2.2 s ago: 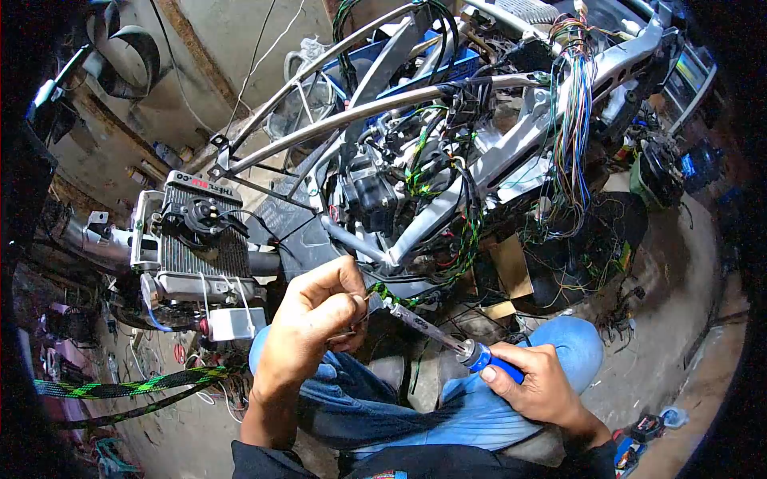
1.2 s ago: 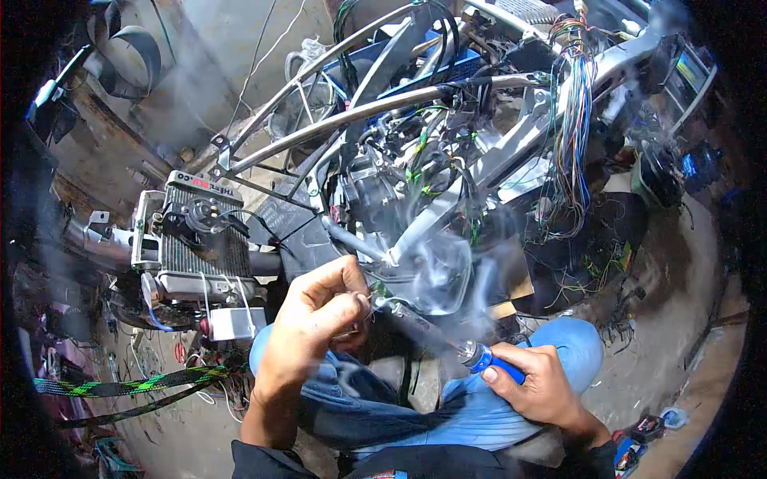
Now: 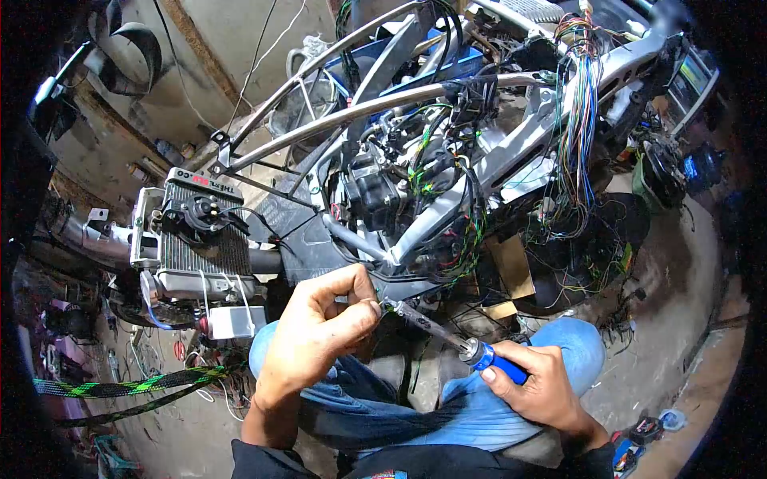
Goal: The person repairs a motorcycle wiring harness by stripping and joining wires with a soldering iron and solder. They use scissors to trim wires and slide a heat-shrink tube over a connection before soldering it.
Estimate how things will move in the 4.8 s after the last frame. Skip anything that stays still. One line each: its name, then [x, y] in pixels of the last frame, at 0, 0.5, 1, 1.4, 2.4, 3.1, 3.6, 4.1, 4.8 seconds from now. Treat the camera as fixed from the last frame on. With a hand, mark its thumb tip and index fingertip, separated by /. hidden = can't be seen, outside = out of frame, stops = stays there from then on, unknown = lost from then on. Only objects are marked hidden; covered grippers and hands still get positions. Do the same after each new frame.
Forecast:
blue-handled soldering iron: [463, 346] [464, 346] [464, 346] [464, 345] [465, 348] [467, 344] [510, 301] [498, 295] [529, 288]
thin brown wires with green sleeving: [382, 307] [383, 305] [382, 304] [383, 305] [385, 305] [386, 306] [427, 335] [438, 371] [458, 365]
left hand: [384, 305]/[366, 319] [382, 307]/[367, 321] [382, 307]/[366, 319] [383, 308]/[367, 320] [383, 309]/[368, 320] [380, 311]/[368, 320] [423, 338]/[413, 346] [428, 372]/[425, 377] [447, 372]/[449, 370]
right hand: [482, 376]/[489, 357] [482, 376]/[489, 356] [483, 375]/[490, 356] [484, 375]/[490, 357] [483, 378]/[490, 358] [485, 374]/[494, 357] [490, 355]/[480, 339] [451, 375]/[442, 365] [476, 360]/[467, 347]

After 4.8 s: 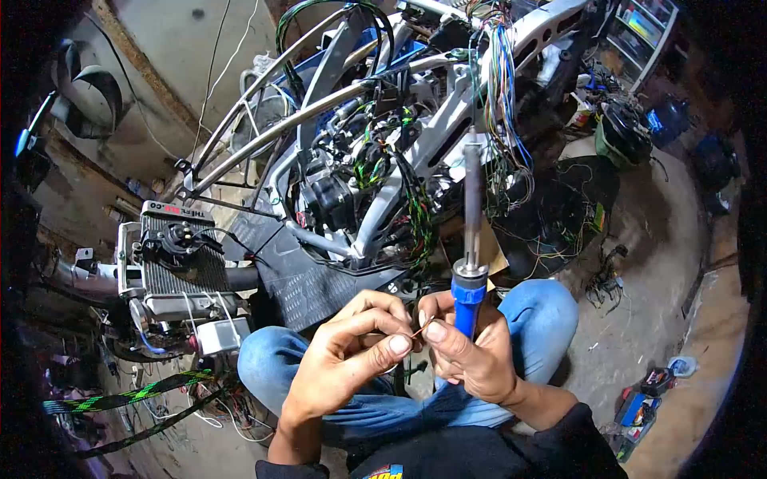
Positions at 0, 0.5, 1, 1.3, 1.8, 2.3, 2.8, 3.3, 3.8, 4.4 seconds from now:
blue-handled soldering iron: [471, 251] [552, 240] [578, 239] [466, 282] [466, 288] [492, 277] [531, 259] [657, 273] [566, 341] [574, 284]
thin brown wires with green sleeving: [416, 334] [439, 327] [438, 315] [330, 281] [401, 308] [416, 320] [378, 309] [367, 281] [355, 293] [367, 280]
left hand: [405, 342]/[410, 342] [408, 340]/[430, 327] [411, 330]/[413, 330] [316, 302]/[327, 301] [387, 322]/[387, 314] [408, 335]/[404, 325] [378, 322]/[378, 319] [369, 297]/[374, 299] [349, 296]/[355, 300] [369, 289]/[372, 292]
right hand: [430, 326]/[422, 317] [477, 300]/[467, 293] [481, 299]/[464, 287] [472, 322]/[453, 311] [414, 361]/[410, 337] [419, 354]/[415, 337] [457, 323]/[440, 321] [648, 277]/[636, 275] [541, 359]/[547, 363] [475, 255]/[476, 251]

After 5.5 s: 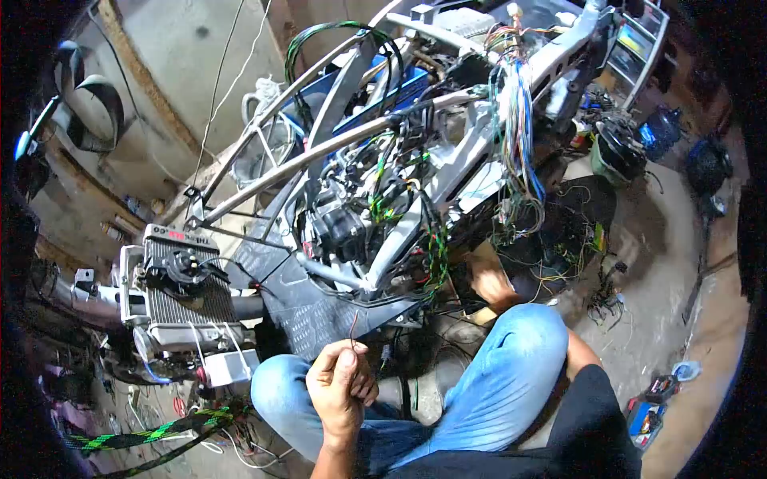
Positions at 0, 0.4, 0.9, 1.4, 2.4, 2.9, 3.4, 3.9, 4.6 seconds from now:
blue-handled soldering iron: [568, 360] [568, 360] [568, 360] [568, 360] [568, 360] [568, 360] [568, 360] [568, 360] [607, 332]
thin brown wires with green sleeving: [354, 335] [412, 330] [463, 344] [464, 348] [476, 349] [478, 348] [480, 342] [443, 335] [394, 324]
small dark heat-shrink tube: hidden [531, 266] [509, 316] [501, 328] [465, 355] [467, 358] hidden hidden hidden
left hand: [348, 353]/[362, 350] [398, 354]/[410, 349] [444, 366]/[453, 361] [449, 368]/[456, 364] [460, 362]/[463, 362] [465, 358]/[464, 347] [465, 355]/[462, 355] [387, 329]/[395, 331] [393, 338]/[406, 344]
right hand: [469, 269]/[470, 264] [543, 261]/[532, 257] [524, 314]/[508, 304] [516, 328]/[498, 314] [504, 347]/[491, 299] [501, 346]/[506, 282] [503, 331]/[526, 273] [615, 329]/[622, 324] [599, 340]/[593, 342]

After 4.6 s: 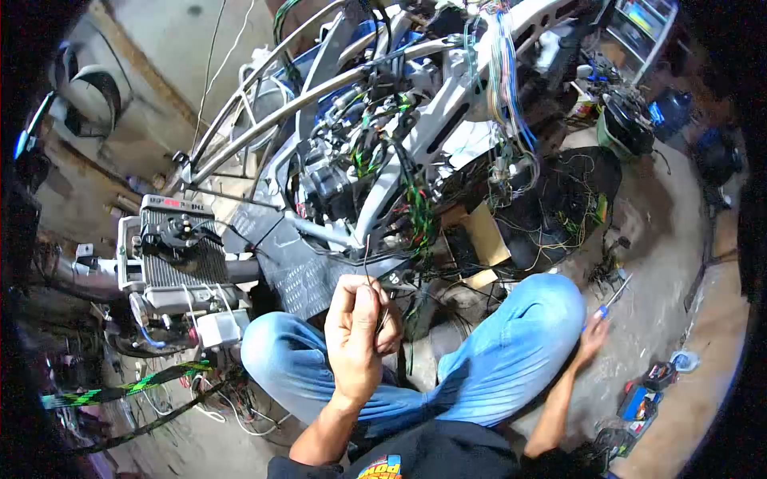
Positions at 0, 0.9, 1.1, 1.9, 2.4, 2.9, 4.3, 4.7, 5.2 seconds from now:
blue-handled soldering iron: [606, 307] [471, 210] [467, 208] [508, 204] [506, 299] [503, 303] [504, 309] stops
thin brown wires with green sleeving: [367, 275] [424, 309] [435, 292] [414, 292] [383, 304] [380, 310] [393, 312] stops
left hand: [364, 290]/[381, 297] [407, 292]/[423, 297] [418, 297]/[429, 308] [389, 308]/[394, 330] [352, 326]/[361, 340] [354, 327]/[354, 346] [365, 332]/[368, 347] [364, 332]/[370, 346] [370, 328]/[371, 345]
right hand: [598, 314]/[592, 316] [458, 299]/[456, 240] [460, 284]/[461, 232] [514, 263]/[521, 229] [525, 330]/[537, 279] [525, 326]/[527, 286] [540, 307]/[523, 304] stops

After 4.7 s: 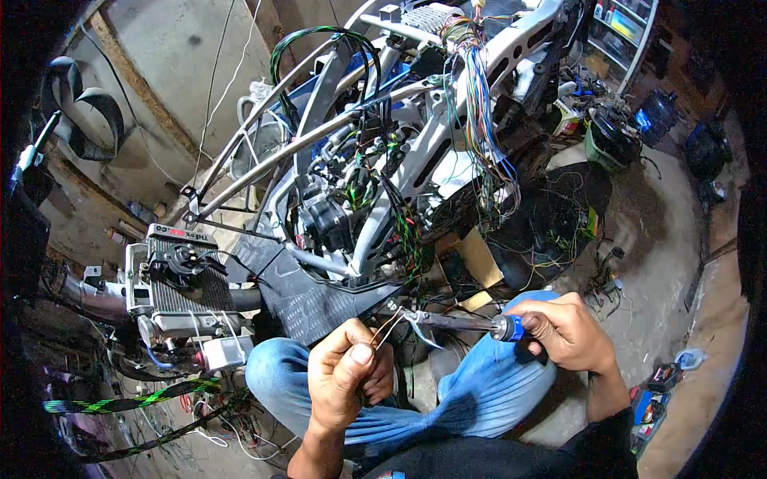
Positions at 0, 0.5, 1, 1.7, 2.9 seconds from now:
right hand: [522, 320]/[508, 320] [521, 321]/[507, 320] [523, 319]/[510, 316] [525, 320]/[512, 317] [536, 318]/[524, 313]

